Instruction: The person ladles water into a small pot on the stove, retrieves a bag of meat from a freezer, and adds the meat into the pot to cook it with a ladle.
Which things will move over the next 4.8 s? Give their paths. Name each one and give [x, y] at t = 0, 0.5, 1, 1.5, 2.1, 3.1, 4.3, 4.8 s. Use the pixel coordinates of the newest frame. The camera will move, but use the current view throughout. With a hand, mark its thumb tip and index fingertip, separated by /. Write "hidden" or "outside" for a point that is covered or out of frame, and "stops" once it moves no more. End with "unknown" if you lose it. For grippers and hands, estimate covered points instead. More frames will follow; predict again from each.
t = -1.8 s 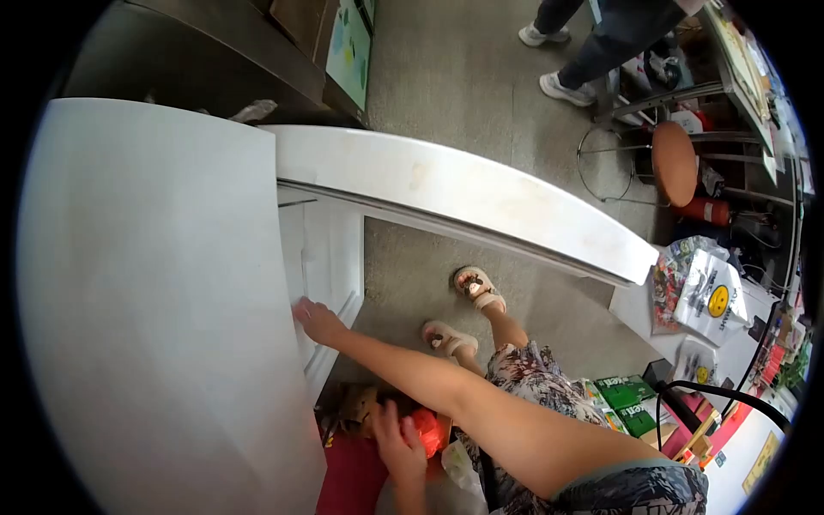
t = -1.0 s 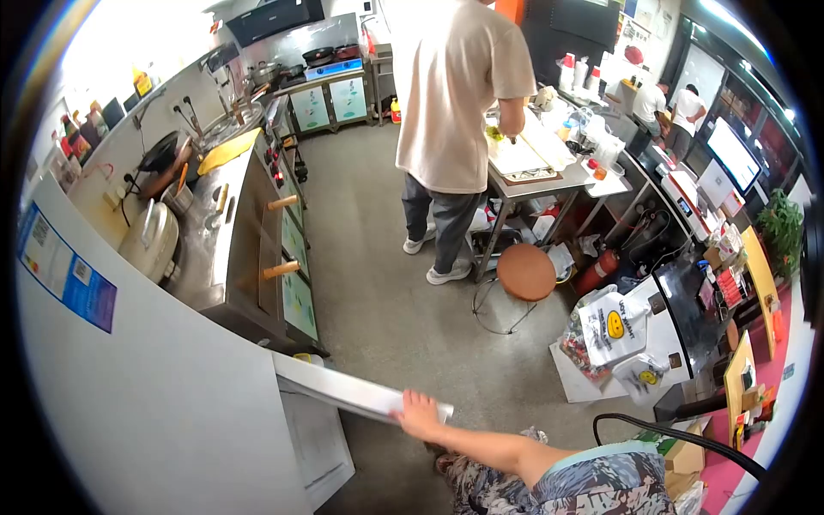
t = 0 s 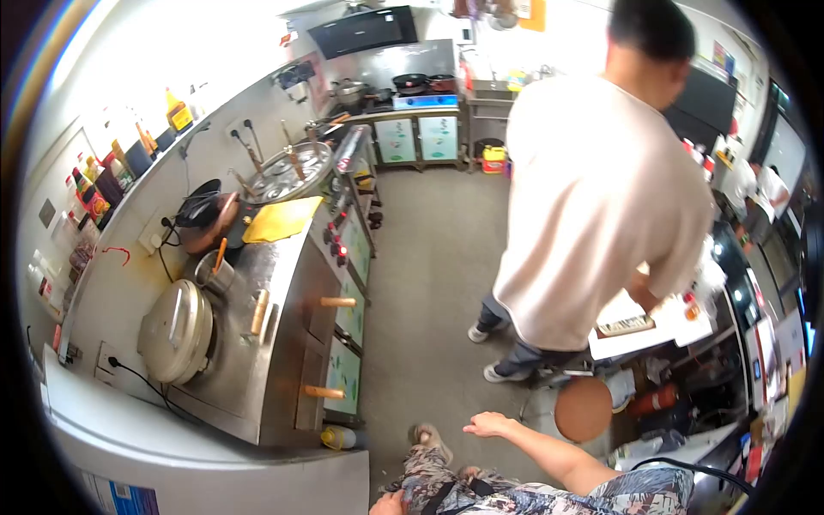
left hand: [407, 501]/[403, 493] [368, 287]/[367, 282] [389, 198]/[387, 205] [383, 167]/[380, 176] [354, 135]/[355, 141] [334, 128]/[335, 132] [327, 121]/[328, 124] [325, 122]/[326, 125]
right hand: [463, 430]/[474, 427] [437, 286]/[448, 289] [437, 212]/[448, 218] [424, 164]/[426, 168] [335, 137]/[332, 142] [338, 122]/[329, 122] [334, 109]/[329, 116] [327, 106]/[325, 113]

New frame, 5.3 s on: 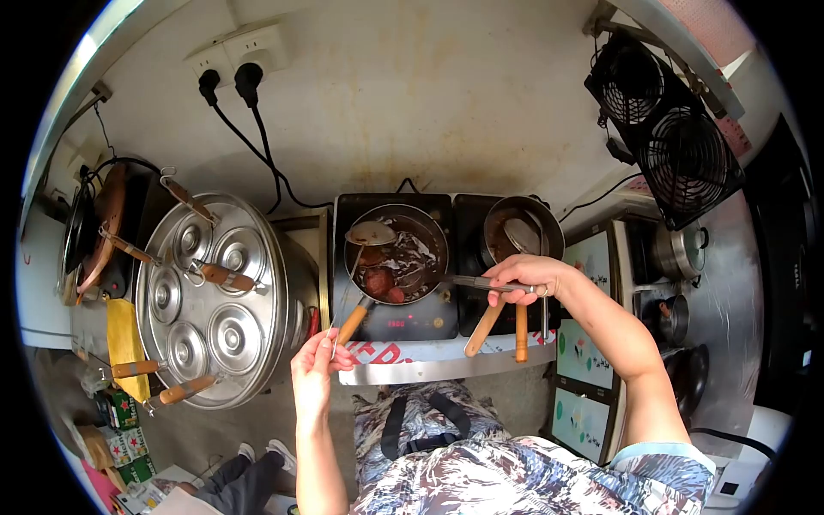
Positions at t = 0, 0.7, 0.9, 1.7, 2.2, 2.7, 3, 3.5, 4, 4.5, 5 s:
long steel ladle: [463, 281] [448, 284] [443, 284] [454, 279] [441, 296] [441, 309] [444, 297] [443, 297] [431, 309] [444, 313] [447, 388]
wire-handled mesh skimmer: [362, 250] [358, 242] [358, 241] [358, 238] [362, 248] [364, 247] [365, 246] [366, 253] [370, 257] [384, 254] [384, 254]
small chunk of meat: hidden hidden hidden hidden hidden hidden [393, 287] [394, 288] [381, 307] [376, 300] [352, 427]
right hand: [497, 283]/[481, 288] [476, 298]/[462, 300] [484, 305]/[466, 298] [492, 295]/[476, 295] [492, 329]/[475, 310] [481, 336]/[465, 310] [491, 320]/[472, 309] [498, 329]/[479, 306] [491, 350]/[475, 319] [493, 352]/[479, 332] [500, 445]/[483, 416]

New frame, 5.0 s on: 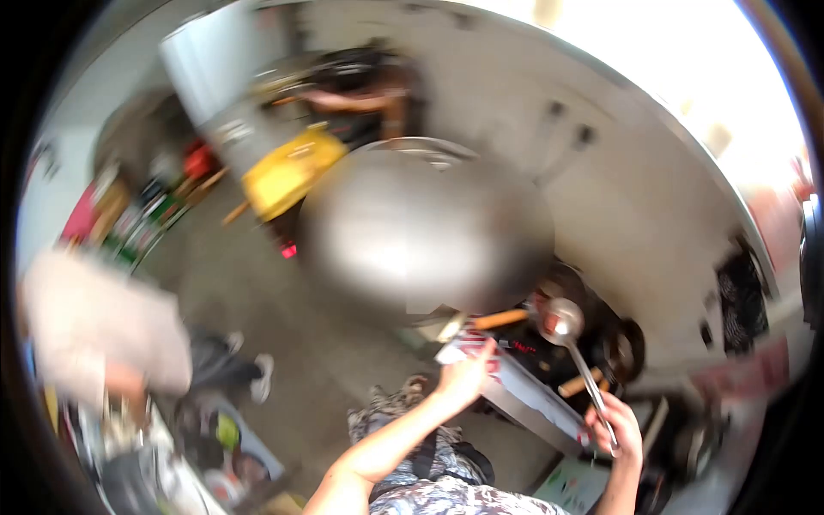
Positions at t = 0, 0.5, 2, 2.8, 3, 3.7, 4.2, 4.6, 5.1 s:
long steel ladle: [579, 363] [302, 501] [115, 424] [487, 380] [600, 337] [582, 314] [579, 315] [587, 318] [598, 316]
wire-handled mesh skimmer: [548, 284] [548, 284] [548, 284] [548, 284] [548, 284] [557, 274] [558, 272] [563, 269] [569, 268]
small chunk of meat: [555, 323] [285, 462] [132, 412] stops
large chunk of meat: hidden hidden hidden hidden hidden hidden [563, 284] [568, 285] [582, 283]
left hand: [486, 369]/[486, 348] [343, 503]/[338, 491] outside [303, 429]/[307, 420] [427, 387]/[428, 373] [538, 296]/[535, 295] [528, 277]/[527, 278] stops
right hand: [604, 408]/[594, 391] outside/[336, 507] [128, 436]/[127, 430] [497, 456]/[498, 426] [592, 386]/[596, 370] [578, 354]/[586, 339] [583, 344]/[585, 329] [606, 348]/[596, 338] [607, 352]/[605, 337]

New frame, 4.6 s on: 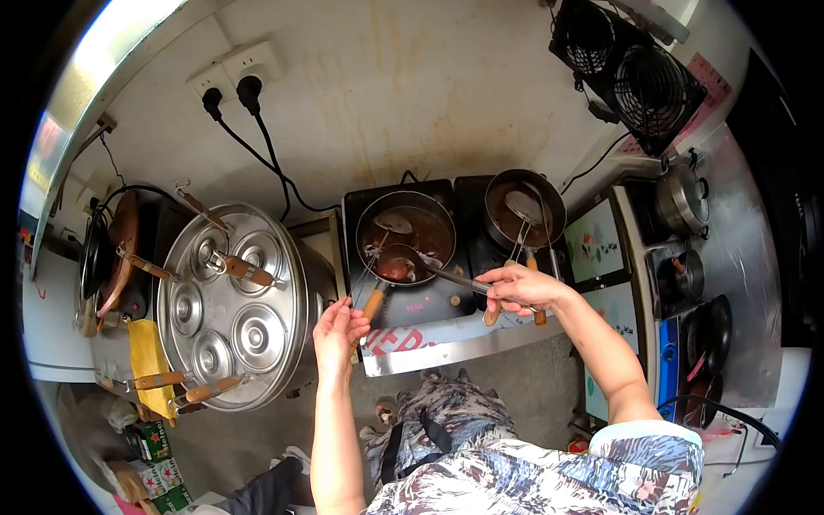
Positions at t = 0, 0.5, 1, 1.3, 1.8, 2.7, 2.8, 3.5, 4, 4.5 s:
long steel ladle: [447, 277] [450, 279] [455, 278] [470, 281] [477, 303] outside outside outside outside outside
wire-handled mesh skimmer: [388, 234] [389, 234] [390, 236] [387, 248] [386, 269] hidden hidden hidden hidden hidden
large chunk of meat: [394, 268] [397, 268] [399, 269] [415, 262] [418, 268] outside outside outside outside outside
left hand: [344, 306]/[349, 299] [347, 306]/[352, 299] [346, 310]/[351, 303] [354, 325]/[353, 312] [369, 364]/[353, 343] outside outside outside outside outside
right hand: [494, 294]/[479, 281] [494, 311]/[481, 288] [505, 301]/[489, 288] [525, 301]/[505, 294] [523, 319]/[507, 315] outside outside outside outside outside

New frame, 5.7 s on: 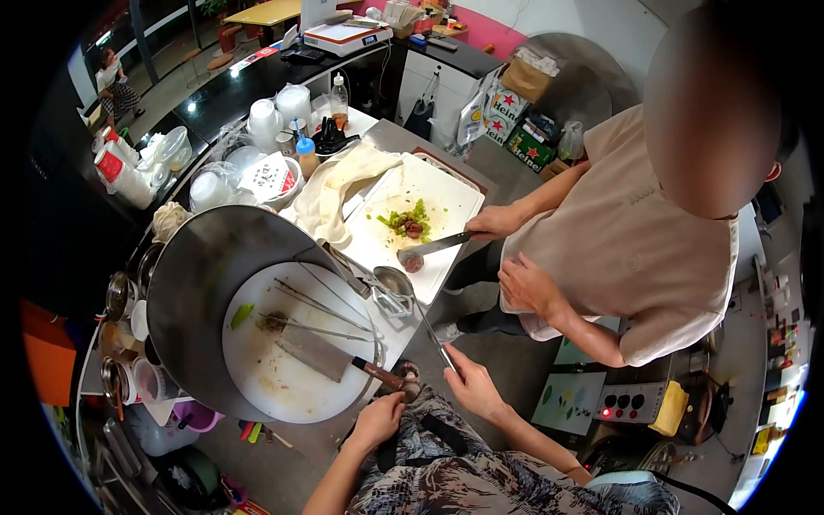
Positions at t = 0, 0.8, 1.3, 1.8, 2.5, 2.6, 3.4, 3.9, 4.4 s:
long steel ladle: [424, 319] [457, 327] [460, 325] [458, 324] [458, 324] [461, 321] [456, 278] [454, 271] [544, 300]
cut slice of meat: hidden hidden hidden hidden [415, 262] [415, 262] [414, 256] [425, 244] [537, 254]
left hand: [403, 406]/[401, 395] [403, 407]/[403, 395] [404, 402]/[404, 391] [402, 401]/[404, 391] [403, 399]/[406, 390] [405, 395]/[408, 386] [409, 270]/[404, 264] [436, 271]/[434, 260] [461, 335]/[467, 325]
right hand: [448, 370]/[450, 343] [475, 359]/[464, 353] [480, 358]/[469, 352] [479, 357]/[467, 354] [478, 355]/[466, 350] [479, 351]/[468, 346] [461, 323]/[464, 312] [469, 310]/[461, 305] [534, 346]/[520, 334]

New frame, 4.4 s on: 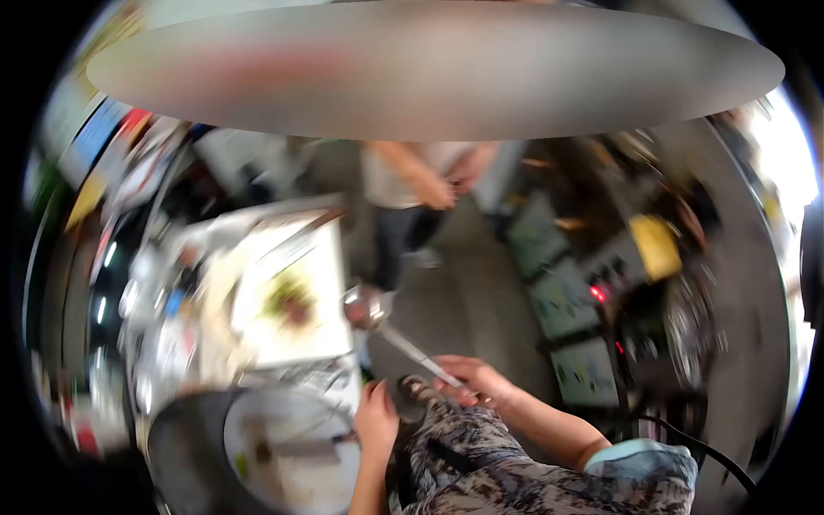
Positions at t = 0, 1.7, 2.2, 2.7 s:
long steel ladle: [403, 345] [725, 416] stops
left hand: [382, 396]/[381, 384] [606, 446]/[601, 438] unknown
right hand: [445, 370]/[426, 365] [704, 425]/[710, 424] unknown

